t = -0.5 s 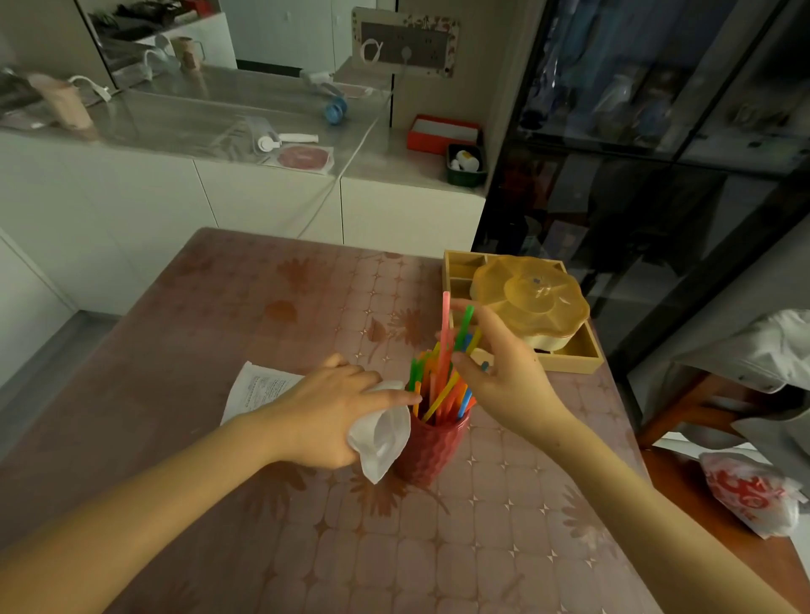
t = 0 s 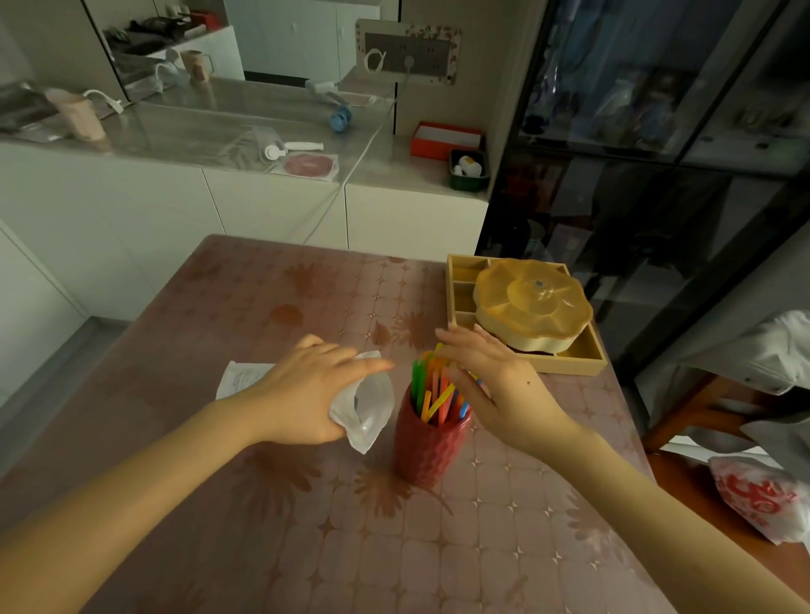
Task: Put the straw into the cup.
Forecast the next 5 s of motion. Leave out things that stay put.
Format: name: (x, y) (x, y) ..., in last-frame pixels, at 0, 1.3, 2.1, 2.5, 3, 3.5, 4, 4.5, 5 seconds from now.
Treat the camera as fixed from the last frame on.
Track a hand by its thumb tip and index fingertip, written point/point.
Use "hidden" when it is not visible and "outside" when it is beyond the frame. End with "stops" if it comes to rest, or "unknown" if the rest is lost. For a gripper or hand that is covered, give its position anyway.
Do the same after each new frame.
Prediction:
white plastic straw packaging bag: (323, 398) (372, 160) (358, 250) (395, 127) (386, 44) (304, 114) (303, 296) (346, 326) (340, 363)
purple and green straws: hidden hidden hidden hidden (479, 295) (491, 268) (519, 273) (515, 344) (475, 368)
left hand: (356, 420)/(394, 355) (437, 258)/(538, 147) (395, 286)/(456, 208) (421, 214)/(515, 228) (434, 154)/(530, 190) (348, 179)/(458, 165) (334, 318)/(397, 250) (329, 347)/(348, 270) (335, 389)/(348, 312)
right hand: (448, 366)/(430, 352) (506, 234)/(452, 224) (475, 274)/(458, 270) (483, 275)/(428, 279) (491, 258)/(434, 272) (518, 271)/(494, 270) (561, 246)/(542, 258) (522, 302)/(515, 314) (474, 348)/(465, 353)

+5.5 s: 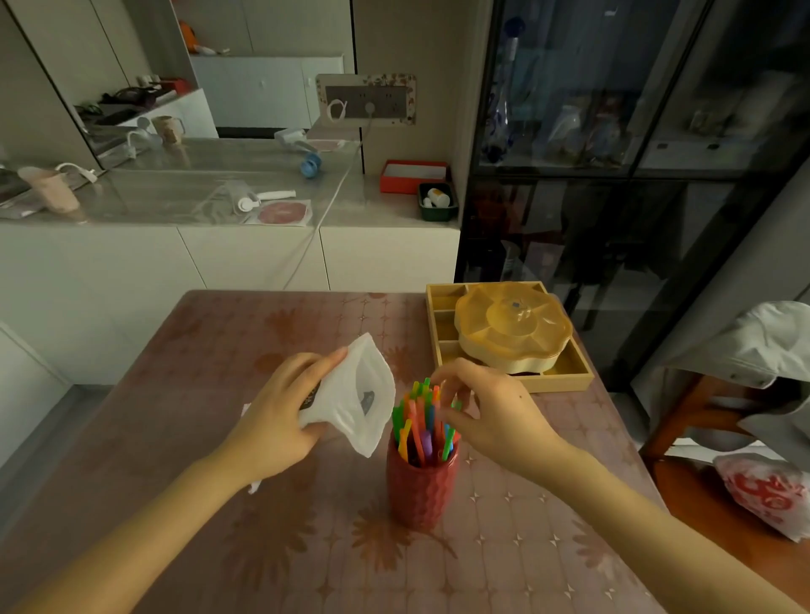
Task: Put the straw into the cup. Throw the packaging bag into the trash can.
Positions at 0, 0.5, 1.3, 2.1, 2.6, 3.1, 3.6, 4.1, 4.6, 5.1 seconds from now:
white plastic straw packaging bag: (339, 400) (331, 387) (492, 498) outside outside outside outside outside outside outside
left hand: (333, 416)/(343, 345) (348, 390)/(358, 302) (427, 447)/(433, 350) outside outside outside outside outside outside outside
right hand: (437, 406)/(426, 382) (365, 397)/(386, 401) (631, 401)/(618, 404) outside outside outside outside outside outside outside

